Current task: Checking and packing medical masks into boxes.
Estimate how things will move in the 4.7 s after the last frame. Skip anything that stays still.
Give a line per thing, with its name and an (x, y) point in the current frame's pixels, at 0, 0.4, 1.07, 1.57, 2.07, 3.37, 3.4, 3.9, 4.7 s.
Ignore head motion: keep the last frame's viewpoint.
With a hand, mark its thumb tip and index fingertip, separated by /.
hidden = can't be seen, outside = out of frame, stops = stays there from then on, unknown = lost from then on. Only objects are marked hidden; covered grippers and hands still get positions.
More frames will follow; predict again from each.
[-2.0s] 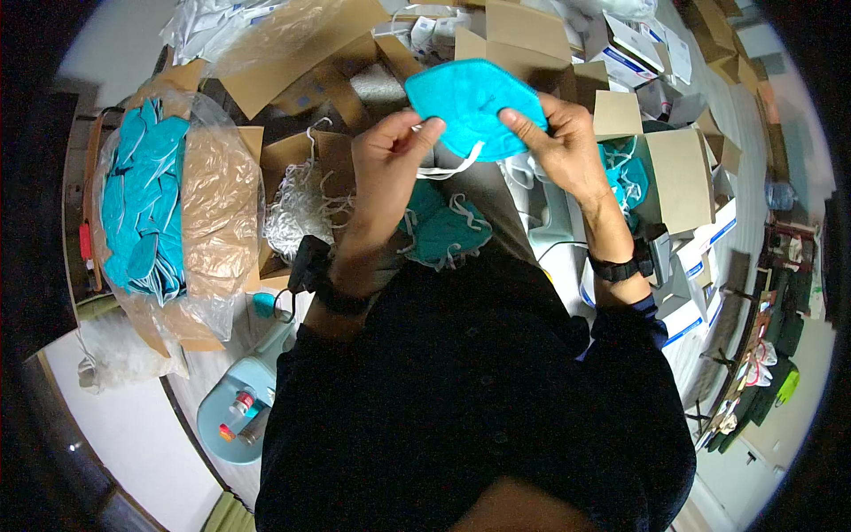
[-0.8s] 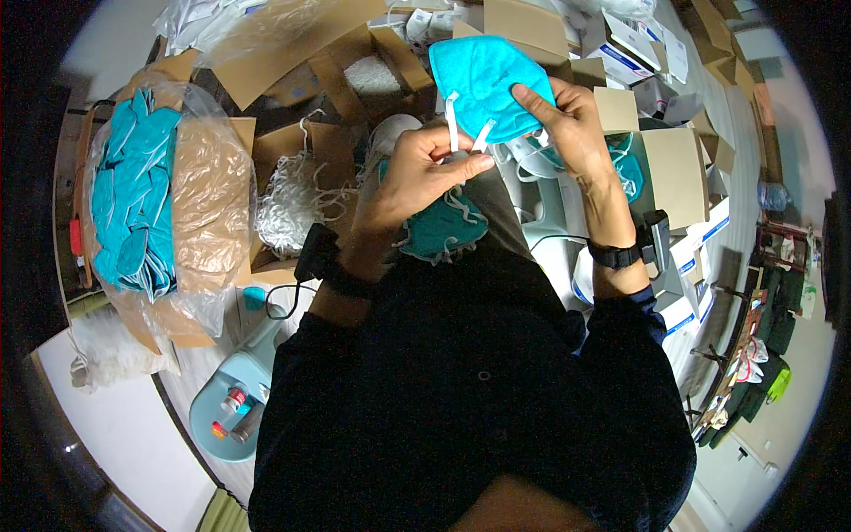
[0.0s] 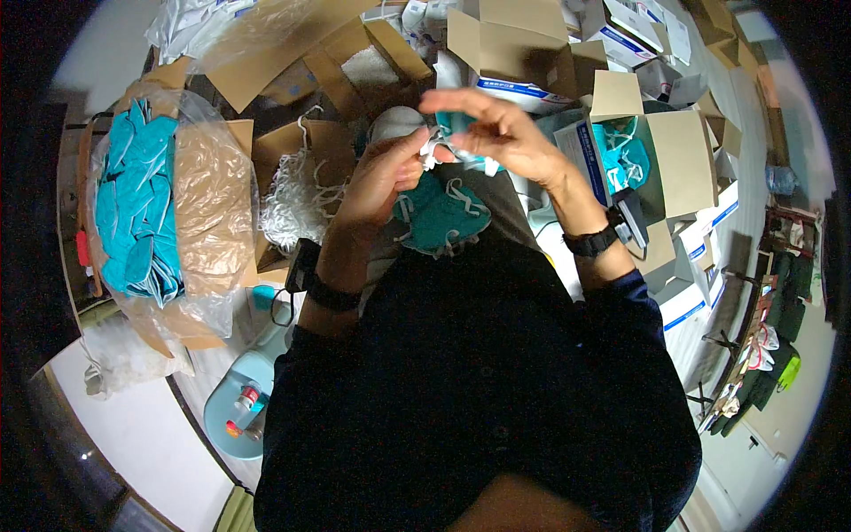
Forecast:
teal face mask: (452, 133) (469, 166) (477, 154) (478, 197) (480, 192) (512, 174) (513, 173) (503, 153) hidden
teal face mask: (455, 218) (455, 218) (455, 218) (455, 218) (455, 218) (455, 218) (455, 218) (467, 219) (514, 134)
left hand: (422, 135)/(439, 158) (434, 152)/(434, 181) (385, 218)/(384, 240) (429, 194)/(442, 202) (432, 181)/(462, 185) (436, 227)/(416, 245) (436, 226)/(416, 244) (444, 240)/(422, 244) (446, 117)/(428, 106)
right hand: (452, 139)/(434, 103) (449, 141)/(458, 141) (527, 108)/(530, 113) (497, 125)/(490, 145) (502, 135)/(496, 141) (506, 142)/(504, 151) (505, 144)/(504, 152) (474, 197)/(486, 202) (513, 117)/(505, 115)

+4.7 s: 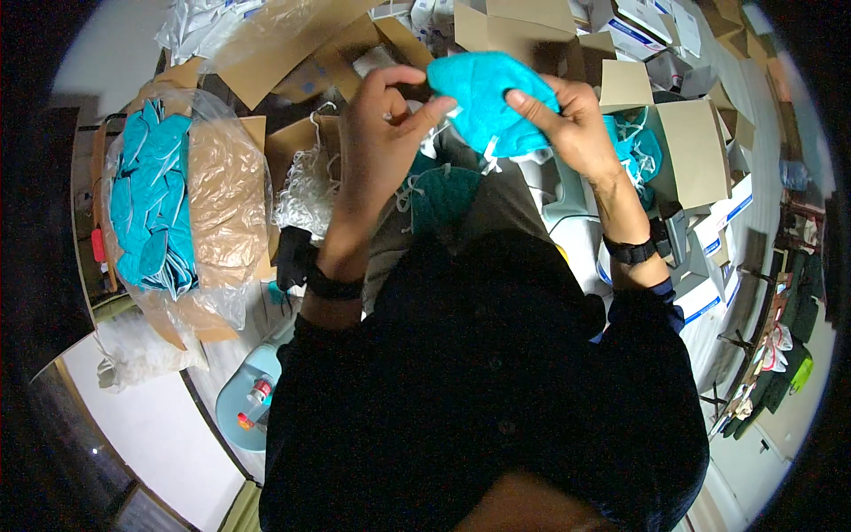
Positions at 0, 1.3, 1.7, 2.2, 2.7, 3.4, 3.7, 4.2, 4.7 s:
teal face mask: (492, 102) (478, 96) (393, 115) (394, 113) (447, 125) (428, 119) (425, 131) (455, 147) (459, 139)
left hand: (446, 104)/(428, 94) (364, 138)/(411, 130) (424, 128)/(456, 141) (443, 150)/(452, 169) (460, 162)/(464, 189) (431, 205)/(453, 209) (397, 168)/(420, 150) (380, 147)/(385, 149) (344, 34)/(349, 33)
right hand: (512, 101)/(505, 101) (509, 93)/(506, 101) (473, 132)/(454, 98) (464, 128)/(461, 123) (503, 75)/(503, 67) (529, 50)/(527, 41) (515, 59)/(510, 54) (523, 99)/(500, 100) (529, 98)/(497, 100)

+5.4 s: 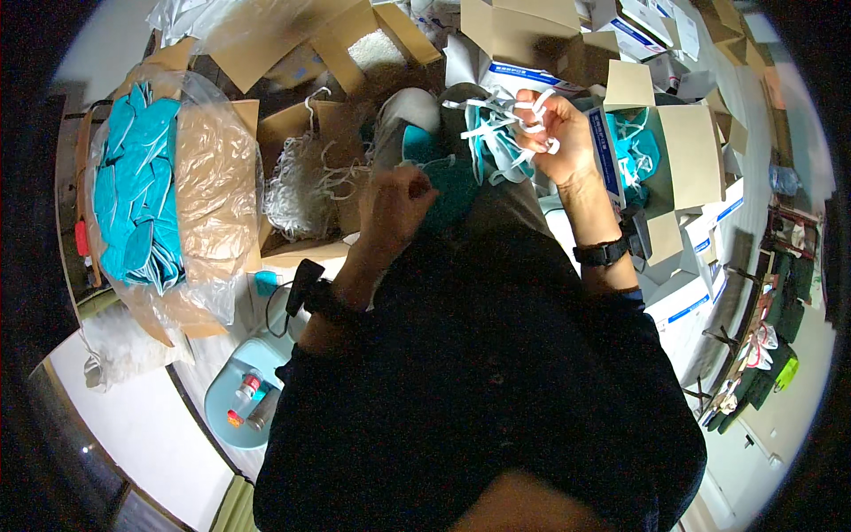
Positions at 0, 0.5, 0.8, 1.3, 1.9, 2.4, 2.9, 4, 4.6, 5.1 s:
teal face mask: (497, 140) (508, 139) (503, 165) (500, 156) (497, 148) (569, 103) hidden hidden hidden hidden
teal face mask: (449, 189) (436, 156) (435, 114) (488, 115) (517, 104) (476, 103) (444, 111) (460, 100) (479, 137) (486, 115)
left hand: (434, 199)/(422, 181) (407, 158)/(401, 151) (390, 128)/(385, 125) (439, 133)/(433, 122) (340, 143)/(365, 145) (438, 118)/(455, 163) (457, 154)/(452, 180) (481, 154)/(480, 182) (449, 168)/(477, 174) (366, 115)/(382, 119)
right hand: (546, 99)/(516, 95) (553, 90)/(537, 101) (493, 104)/(489, 127) (513, 87)/(507, 98) (525, 88)/(517, 90) (480, 142)/(468, 96) (461, 161)/(450, 155) (518, 73)/(506, 68) (545, 86)/(528, 79) (556, 98)/(544, 94)

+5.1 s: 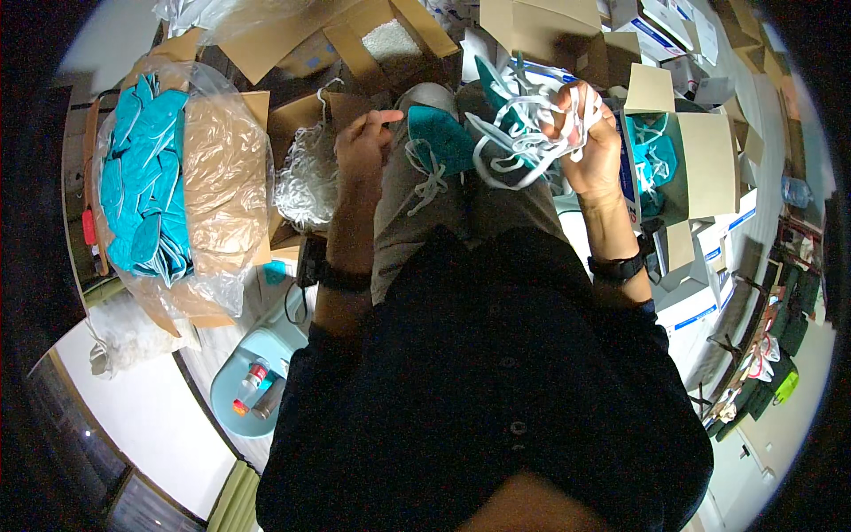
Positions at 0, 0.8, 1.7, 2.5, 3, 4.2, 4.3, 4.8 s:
teal face mask: (508, 126) (510, 148) (515, 149) (540, 121) hidden hidden hidden hidden
teal face mask: (439, 140) (501, 64) (493, 73) (465, 91) (434, 114) (434, 82) (419, 96) (450, 153)
left hand: (378, 113)/(396, 117) (429, 114)/(424, 114) (479, 145)/(481, 137) (447, 116)/(458, 137) (476, 148)/(471, 169) (430, 170)/(452, 170) (404, 168)/(424, 164) (368, 118)/(378, 119)
right hand: (578, 106)/(565, 100) (544, 78)/(544, 101) (536, 73)/(535, 94) (533, 95)/(534, 67) (495, 109)/(477, 104) (534, 50)/(526, 37) (546, 64)/(532, 39) (497, 187)/(487, 191)

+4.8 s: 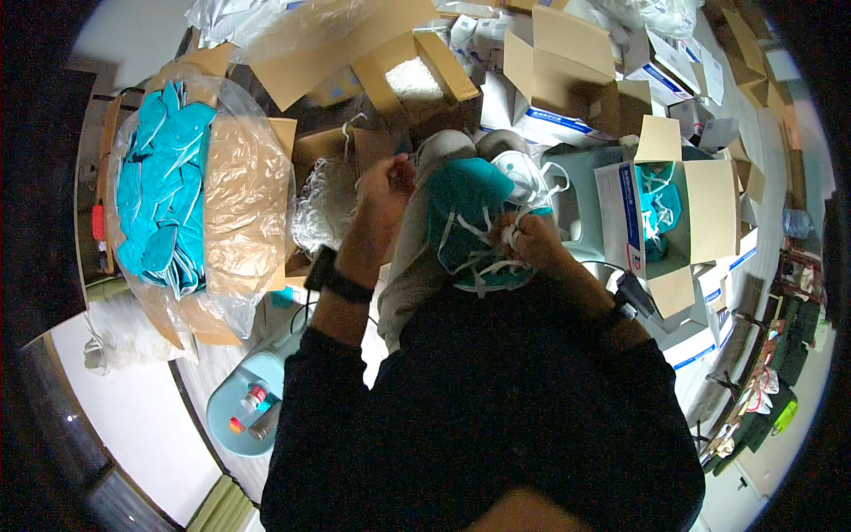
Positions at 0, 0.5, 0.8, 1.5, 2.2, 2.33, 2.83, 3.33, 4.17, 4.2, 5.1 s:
teal face mask: (468, 199) (484, 168) (457, 162) (479, 163) (471, 160) (468, 157) (508, 194) (456, 175) (406, 212) (410, 225) (431, 266)
white elastic straps: hidden hidden hidden hidden hidden hidden hidden hidden (462, 164) (478, 160) (510, 167)
left hand: (393, 160)/(402, 162) (478, 170)/(474, 153) (445, 152)/(437, 143) (447, 140)/(439, 127) (473, 177)/(463, 149) (466, 176)/(457, 150) (468, 195)/(484, 198) (464, 195)/(457, 181) (415, 242)/(393, 210) (410, 253)/(387, 217) (458, 216)/(441, 209)
right hand: (511, 235)/(501, 237) (510, 239)/(500, 231) (507, 249)/(497, 225) (506, 181)/(506, 183) (518, 169)/(507, 169) (506, 182)/(496, 186) (524, 159)/(513, 149) (491, 162)/(489, 164) (491, 156)/(483, 157) (502, 148)/(492, 148) (500, 188)/(503, 180)

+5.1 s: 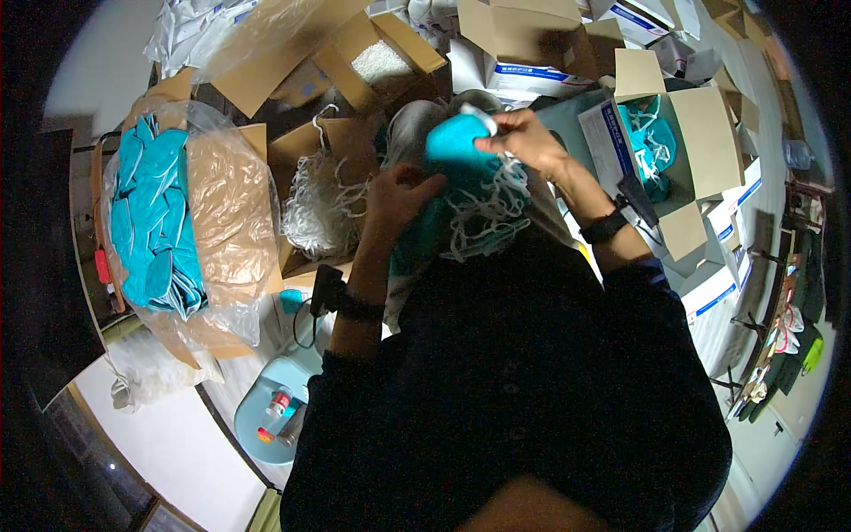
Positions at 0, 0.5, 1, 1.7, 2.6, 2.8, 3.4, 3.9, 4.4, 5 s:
teal face mask: hidden hidden hidden hidden hidden hidden hidden (486, 221) (487, 234) (455, 233)
teal face mask: hidden hidden hidden (433, 180) (381, 185) (360, 164) (387, 253) (428, 273) stops
teal face mask: (463, 149) (423, 139) (384, 206) (390, 256) (387, 214) (387, 210) hidden hidden hidden hidden
teal face mask: (419, 237) (442, 239) (442, 239) hidden hidden hidden hidden hidden hidden hidden
white elastic straps: (484, 121) (475, 123) (498, 101) (442, 119) (414, 190) (408, 205) (508, 118) (465, 172) (468, 169) (467, 193)
left hand: (438, 182)/(423, 178) (438, 157)/(421, 138) (407, 197)/(397, 189) (432, 202)/(427, 192) (327, 164)/(356, 154) (317, 148)/(344, 151) (409, 200)/(407, 193) (445, 219)/(439, 205) (470, 211)/(458, 210) (415, 234)/(413, 215)
right hand: (476, 144)/(480, 136) (457, 162)/(458, 161) (493, 97)/(495, 103) (438, 163)/(432, 154) (419, 210)/(415, 206) (412, 212)/(406, 208) (500, 128)/(505, 117) (491, 186)/(488, 178) (478, 182)/(482, 185) (477, 225)/(450, 196)

